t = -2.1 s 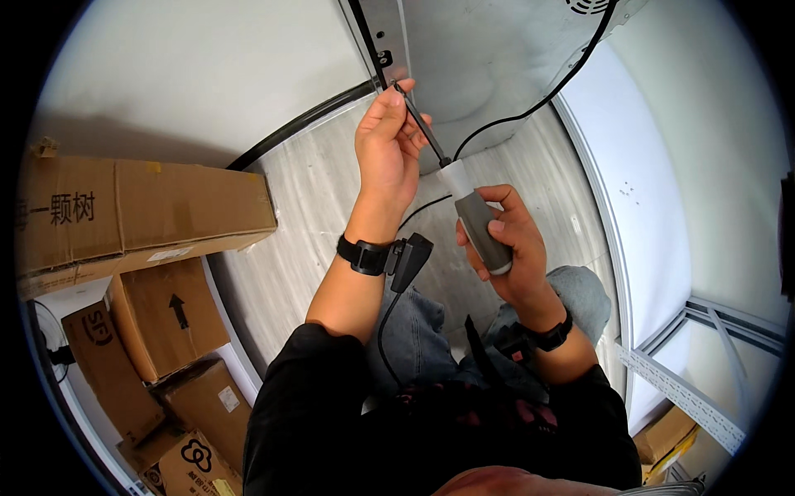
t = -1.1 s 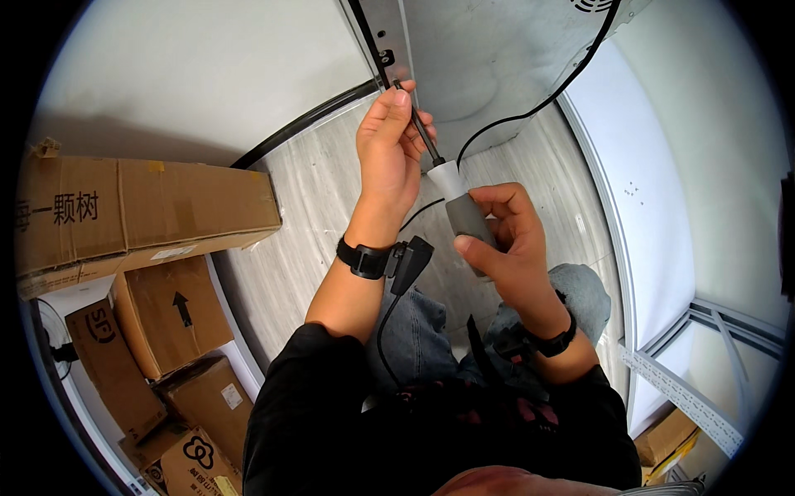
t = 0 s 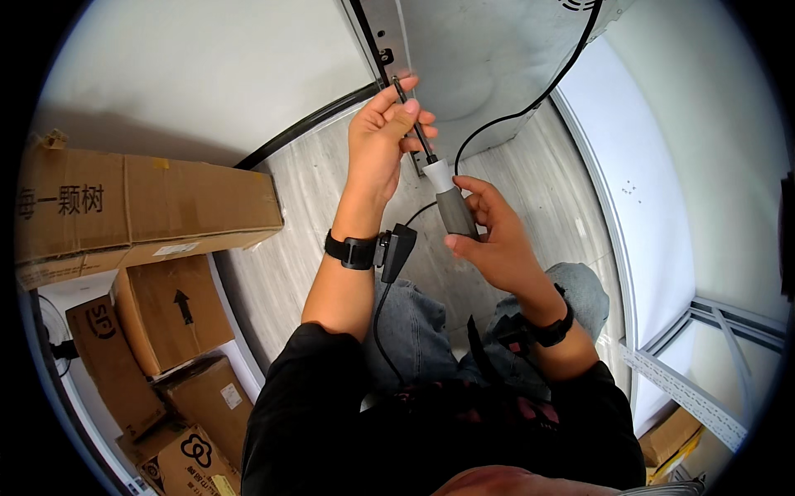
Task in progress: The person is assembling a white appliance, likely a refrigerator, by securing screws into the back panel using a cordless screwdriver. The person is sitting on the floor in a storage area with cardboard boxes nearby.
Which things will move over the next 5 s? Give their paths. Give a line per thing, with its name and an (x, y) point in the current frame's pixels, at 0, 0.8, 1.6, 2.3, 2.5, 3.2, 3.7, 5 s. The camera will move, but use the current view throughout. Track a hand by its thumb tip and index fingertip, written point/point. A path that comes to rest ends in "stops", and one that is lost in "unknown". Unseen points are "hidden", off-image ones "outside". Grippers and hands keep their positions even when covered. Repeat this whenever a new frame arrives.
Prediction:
gray-handled screwdriver: (445, 187) (447, 186) (447, 188) (498, 186) (580, 181) (619, 268) (613, 273) (598, 148)
small metal screw: (395, 78) (395, 79) (394, 78) hidden hidden hidden (613, 188) hidden
left hand: (417, 100)/(417, 82) (414, 105)/(414, 86) (407, 103)/(413, 86) (402, 99)/(424, 100) (463, 109)/(481, 111) (611, 197)/(609, 199) (609, 188)/(610, 184) (567, 79)/(571, 82)
right hand: (449, 240)/(457, 184) (447, 231)/(446, 186) (465, 216)/(449, 191) (532, 202)/(503, 193) (615, 188)/(583, 182) (632, 275)/(623, 267) (622, 284)/(614, 275) (614, 164)/(598, 153)

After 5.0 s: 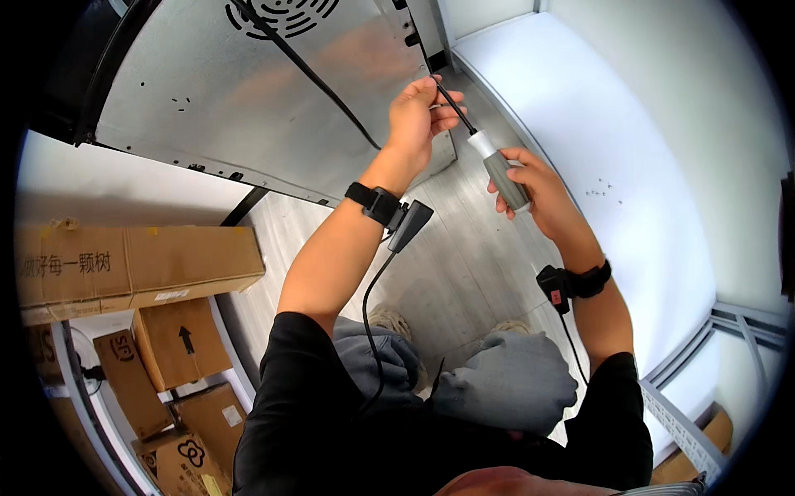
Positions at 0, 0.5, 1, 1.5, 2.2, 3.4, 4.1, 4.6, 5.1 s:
gray-handled screwdriver: (488, 153) (483, 141) (477, 141) (477, 139) (470, 148) stops
right hand: (514, 168)/(496, 158) (509, 162)/(496, 149) (505, 162)/(488, 150) (505, 157)/(488, 146) (483, 165)/(476, 160) (468, 173)/(475, 157) (478, 167)/(470, 163) (468, 179)/(473, 166) (469, 175)/(480, 159)

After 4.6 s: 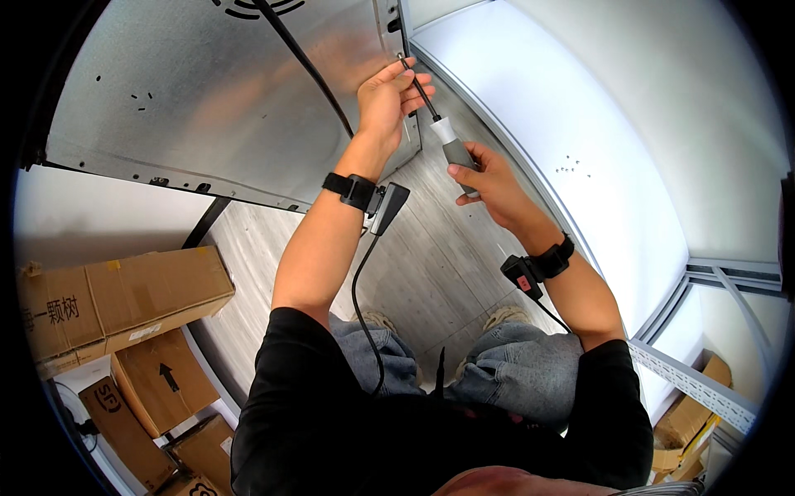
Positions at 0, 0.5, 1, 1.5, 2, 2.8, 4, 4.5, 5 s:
gray-handled screwdriver: (447, 138) (448, 138) (453, 138) (453, 138) (523, 175) (574, 230) (456, 165) (449, 157) (448, 156)
small metal screw: (400, 55) (400, 55) (399, 55) hidden hidden (545, 168) hidden hidden hidden
left hand: (406, 72)/(414, 62) (416, 71)/(415, 62) (409, 72)/(415, 60) (395, 58)/(413, 62) (473, 103)/(484, 110) (541, 164)/(543, 159) (410, 113)/(418, 109) (405, 105)/(412, 103) (404, 104)/(411, 102)
right hand: (450, 167)/(450, 154) (452, 163)/(457, 146) (450, 169)/(462, 146) (454, 169)/(464, 145) (526, 204)/(530, 183) (570, 246)/(575, 236) (471, 180)/(465, 170) (470, 169)/(457, 164) (471, 168)/(457, 163)

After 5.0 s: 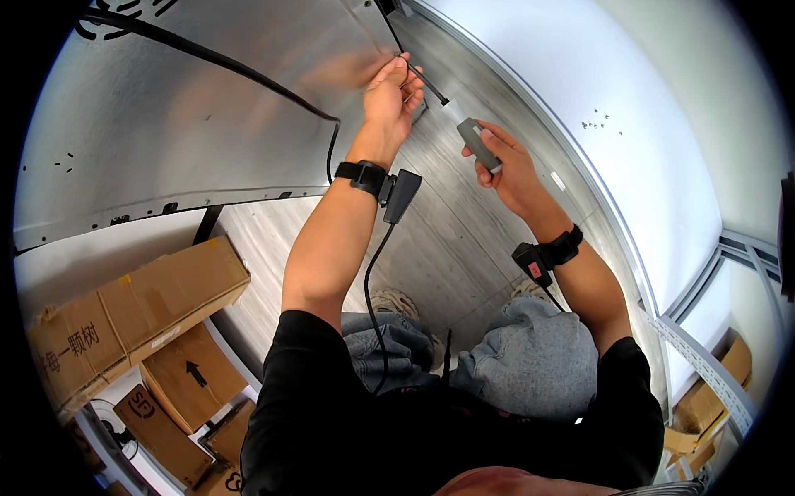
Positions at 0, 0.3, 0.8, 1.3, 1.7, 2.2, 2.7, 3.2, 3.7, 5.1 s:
gray-handled screwdriver: (458, 118) (459, 116) (451, 123) (449, 122) (448, 121) (450, 122) (450, 125) (467, 131) (576, 186) (470, 145)
left hand: (399, 61)/(408, 58) (403, 59)/(409, 57) (410, 60)/(411, 60) (412, 61)/(410, 59) (410, 62)/(410, 60) (409, 63)/(409, 59) (407, 65)/(408, 60) (404, 66)/(417, 65) (542, 104)/(544, 108) (418, 101)/(429, 96)
right hand: (487, 131)/(469, 125) (491, 128)/(468, 127) (478, 135)/(463, 130) (469, 144)/(456, 136) (471, 138)/(457, 134) (471, 141)/(459, 131) (471, 140)/(458, 135) (484, 154)/(480, 139) (590, 199)/(582, 191) (493, 159)/(482, 159)

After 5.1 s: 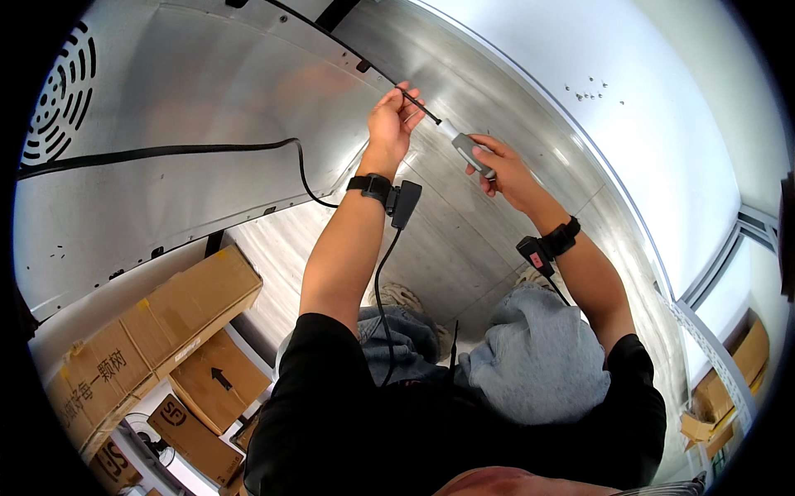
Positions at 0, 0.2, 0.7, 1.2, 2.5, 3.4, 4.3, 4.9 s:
gray-handled screwdriver: (452, 134) (439, 130) stops
left hand: (394, 92)/(406, 85) (386, 90)/(393, 85) (388, 85)/(393, 82) (386, 85)/(390, 82) (400, 82)/(402, 88) (403, 86)/(406, 94) (395, 83)/(396, 82) (396, 80)/(398, 80)
right hand: (478, 148)/(469, 147) (465, 142)/(458, 141) (467, 137)/(455, 139) (468, 135)/(456, 141) (452, 151)/(452, 136) (458, 144)/(449, 140) (449, 147)/(447, 137) (453, 143)/(451, 132)

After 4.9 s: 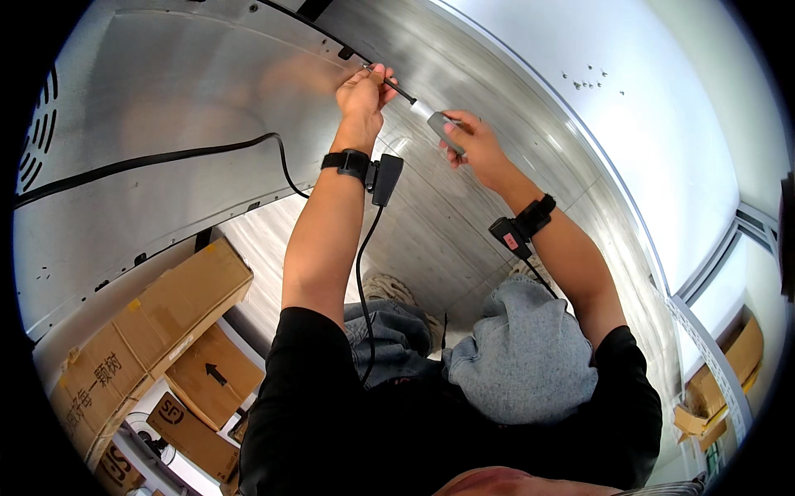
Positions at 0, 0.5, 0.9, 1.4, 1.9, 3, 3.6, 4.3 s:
gray-handled screwdriver: (427, 114) (427, 115) (427, 116) (424, 121) (472, 134) (612, 170) (592, 153) (364, 253)
left hand: (381, 67)/(383, 67) (379, 71)/(378, 68) (379, 70)/(380, 69) (367, 66)/(378, 67) (413, 74)/(428, 76) (594, 110)/(597, 105) (538, 91)/(537, 83) (283, 232)/(309, 224)
right hand: (442, 132)/(439, 120) (446, 126)/(446, 119) (442, 129)/(441, 118) (436, 147)/(439, 126) (486, 159)/(486, 138) (609, 195)/(613, 182) (597, 179)/(601, 158) (396, 272)/(382, 248)

